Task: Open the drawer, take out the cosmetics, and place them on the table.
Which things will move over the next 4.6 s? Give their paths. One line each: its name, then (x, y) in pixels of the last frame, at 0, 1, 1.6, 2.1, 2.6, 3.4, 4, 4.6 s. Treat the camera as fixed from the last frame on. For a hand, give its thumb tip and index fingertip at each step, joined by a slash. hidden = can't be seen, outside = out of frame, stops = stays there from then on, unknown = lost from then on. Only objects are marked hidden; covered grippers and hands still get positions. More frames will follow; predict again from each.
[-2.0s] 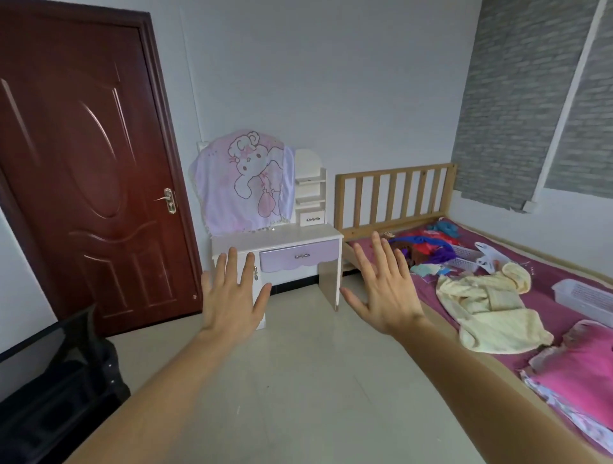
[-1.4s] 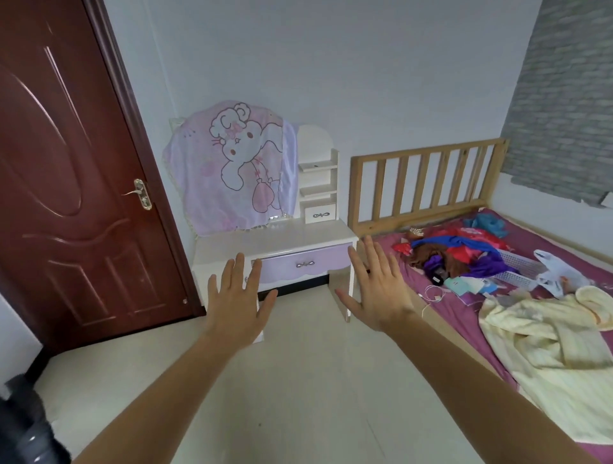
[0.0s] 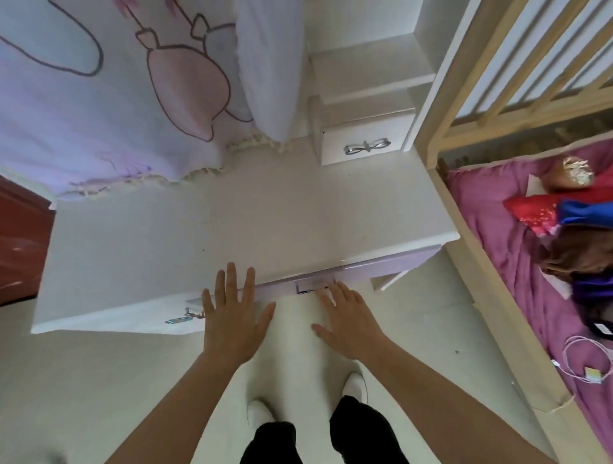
purple-front wooden drawer: (335, 275) (321, 288) (322, 309) (321, 313) (307, 315) stops
gold mascara tube: hidden hidden (245, 327) (245, 327) (245, 327) (242, 336) (254, 330) (172, 249)
frosted pink lip gloss: hidden hidden (250, 332) (250, 332) (250, 332) (255, 342) (263, 339) (181, 249)
cream tube with black cap: hidden hidden (284, 291) (284, 291) (284, 291) (294, 325) (302, 351) (251, 273)
thin black makeup brush: hidden hidden (285, 286) (285, 286) (285, 286) (288, 351) (297, 359) (234, 272)
left hand: (271, 303)/(250, 272) (266, 308)/(255, 277) (272, 348)/(270, 341) (265, 370)/(272, 363) (262, 358)/(259, 358) (274, 346)/(259, 368) (266, 353)/(261, 354) (176, 257)/(167, 254)
right hand: (314, 322)/(324, 293) (305, 325)/(310, 311) (334, 350)/(324, 349) (344, 373)/(330, 368) (322, 367)/(319, 364) (284, 352)/(299, 352) (305, 359)/(322, 356) (239, 277)/(248, 278)

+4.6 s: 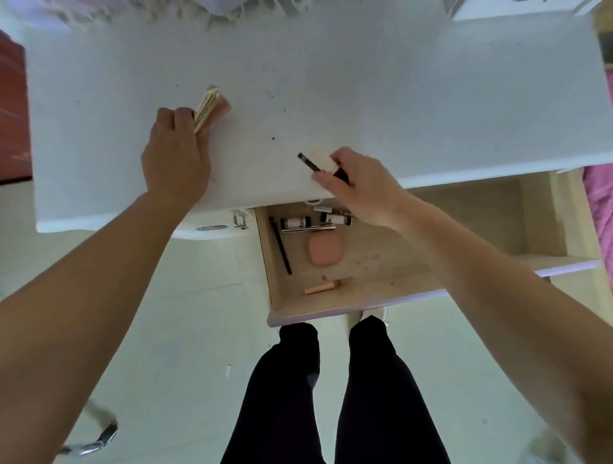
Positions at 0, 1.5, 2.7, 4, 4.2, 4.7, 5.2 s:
gold mascara tube: (206, 108) (219, 128) stops
frosted pink lip gloss: (218, 110) (203, 100) stops
pink compact: (325, 248) (325, 248) (325, 248) (351, 247) (347, 250) (268, 189) (261, 102)
round concealer jar: (313, 202) (304, 187) (365, 244) (373, 265) (382, 261) (412, 151) (395, 93)
silver makeup pen: (308, 229) (308, 229) (359, 250) (367, 262) (374, 258) (381, 154) (383, 105)
cream tube with black cap: (330, 166) hidden hidden hidden hidden (318, 36) (318, 36)
thin black makeup brush: (309, 163) (329, 108) stops
thin black makeup brush: (281, 245) (281, 245) (324, 249) (371, 212) stops
left hand: (203, 125)/(183, 117) (297, 235)/(274, 214) (317, 277)/(302, 274) (353, 227)/(334, 228) (349, 229)/(330, 232) (274, 163)/(257, 178) (295, 178)/(283, 168)
right hand: (318, 173)/(327, 174) (310, 211)/(312, 177) (370, 256)/(365, 230) (361, 277)/(384, 271) (368, 273)/(391, 266) (374, 166)/(383, 143) (399, 123)/(402, 98)

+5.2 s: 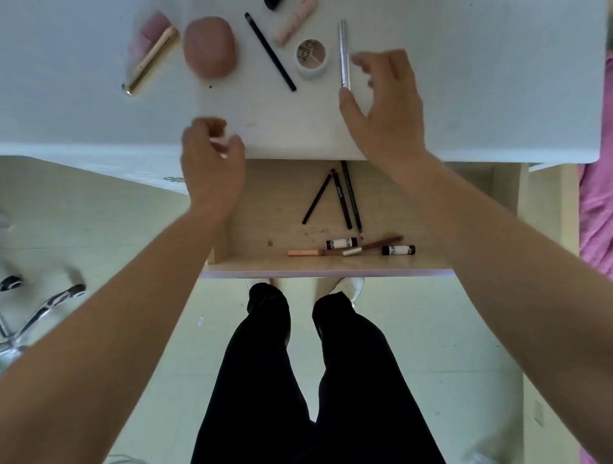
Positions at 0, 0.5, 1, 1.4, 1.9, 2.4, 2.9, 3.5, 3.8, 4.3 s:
thin black makeup brush: (317, 198) (317, 198) (317, 198) (317, 198) (319, 192) (317, 212) (159, 91) (178, 50) stops
black eyeliner pen: (342, 199) (342, 199) (342, 199) (342, 199) (355, 202) (346, 223) (290, 88) (242, 63) stops
long black eyebrow pencil: (351, 196) (351, 196) (351, 196) (351, 196) (352, 187) (338, 217) (290, 72) outside outside outside
brown makeup pen with silver cap: (374, 245) (372, 232) (377, 246) (366, 182) (358, 211) (367, 233) (319, 125) outside (226, 7) (226, 7)
small white tube with black ends: (398, 250) (388, 238) hidden hidden hidden hidden hidden (292, 26) (261, 51) (261, 51)
small white tube with black ends: (342, 243) (342, 243) (336, 244) (310, 230) (299, 209) (292, 235) (176, 152) (160, 30) outside outside
peach concealer stick: (310, 253) (310, 253) (310, 253) (310, 253) (310, 253) (310, 253) (310, 253) (310, 253) (310, 253) (284, 256)
left hand: (232, 138)/(224, 126) (343, 223)/(332, 198) (339, 250)/(324, 257) (321, 230)/(306, 238) (310, 212)/(298, 209) (299, 236)/(293, 234) (182, 143)/(185, 150) outside (145, 43)/(127, 24) (203, 106)/(192, 87)
right hand: (347, 90)/(357, 62) (389, 236)/(379, 220) (371, 250)/(386, 254) (351, 202)/(373, 205) (368, 225)/(375, 226) (380, 238)/(369, 234) (317, 136)/(315, 135) outside (242, 16)/outside (254, 236)/(268, 232)

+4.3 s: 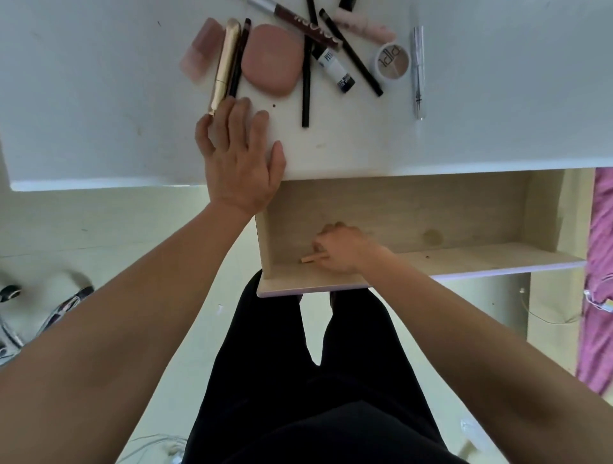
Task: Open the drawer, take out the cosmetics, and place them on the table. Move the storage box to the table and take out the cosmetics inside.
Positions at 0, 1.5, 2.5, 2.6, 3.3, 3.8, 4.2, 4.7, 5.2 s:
purple-front wooden drawer: (412, 234) (412, 234) (404, 219) (407, 214) (409, 183) (397, 219) (397, 219) (397, 219) hidden
peach concealer stick: (313, 257) (330, 83) (330, 83) (330, 83) (330, 83) (330, 83) (330, 83) hidden hidden
left hand: (271, 140)/(253, 118) (343, 209)/(330, 184) (366, 270)/(368, 256) (365, 263)/(380, 230) (365, 190)/(375, 128) (405, 167)/(396, 103) unknown
right hand: (312, 257)/(320, 249) (403, 203)/(415, 183) (503, 251)/(480, 252) (534, 237)/(491, 241) (520, 137)/(490, 158) (508, 134)/(573, 138) unknown

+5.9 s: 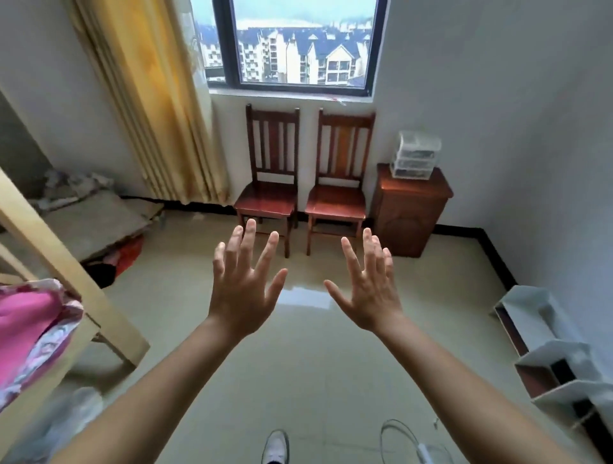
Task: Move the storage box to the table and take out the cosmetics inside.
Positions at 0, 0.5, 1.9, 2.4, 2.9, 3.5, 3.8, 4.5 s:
white plastic storage box: (415, 156) (415, 156) (415, 156) (435, 149) (433, 160) (389, 143) (347, 143) (198, 253)
left hand: (283, 272)/(273, 238) (349, 165)/(344, 147) (433, 109)/(418, 120) (431, 133)/(431, 134) (432, 145)/(429, 147) (403, 134)/(399, 134) (377, 131)/(377, 133) (290, 214)/(283, 221)
right hand: (330, 282)/(349, 240) (395, 189)/(423, 168) (458, 121)/(473, 131) (461, 135)/(457, 138) (463, 139)/(458, 137) (422, 121)/(414, 120) (384, 119)/(385, 121) (239, 167)/(236, 179)

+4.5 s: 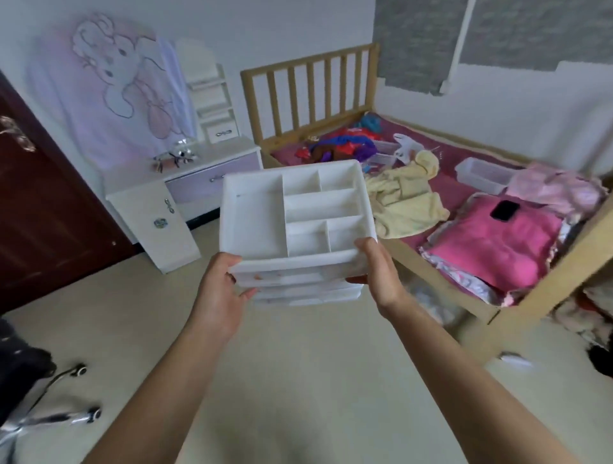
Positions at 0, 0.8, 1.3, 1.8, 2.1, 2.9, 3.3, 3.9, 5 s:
white plastic storage box: (297, 230) (194, 144) (201, 118) (191, 117) (187, 121) (189, 123) (191, 123) (187, 119) (187, 119)
left hand: (241, 262)/(241, 257) (166, 153)/(165, 156) (181, 124)/(180, 126) (176, 124)/(174, 122) (174, 127)/(173, 127) (179, 135)/(179, 133) (178, 129)/(178, 134) stops
right hand: (360, 243)/(346, 243) (220, 132)/(217, 138) (221, 109)/(218, 112) (209, 114)/(207, 114) (201, 114)/(201, 116) (203, 120)/(203, 122) (204, 118)/(210, 128) (193, 120)/(198, 127) (198, 131)/(212, 125)

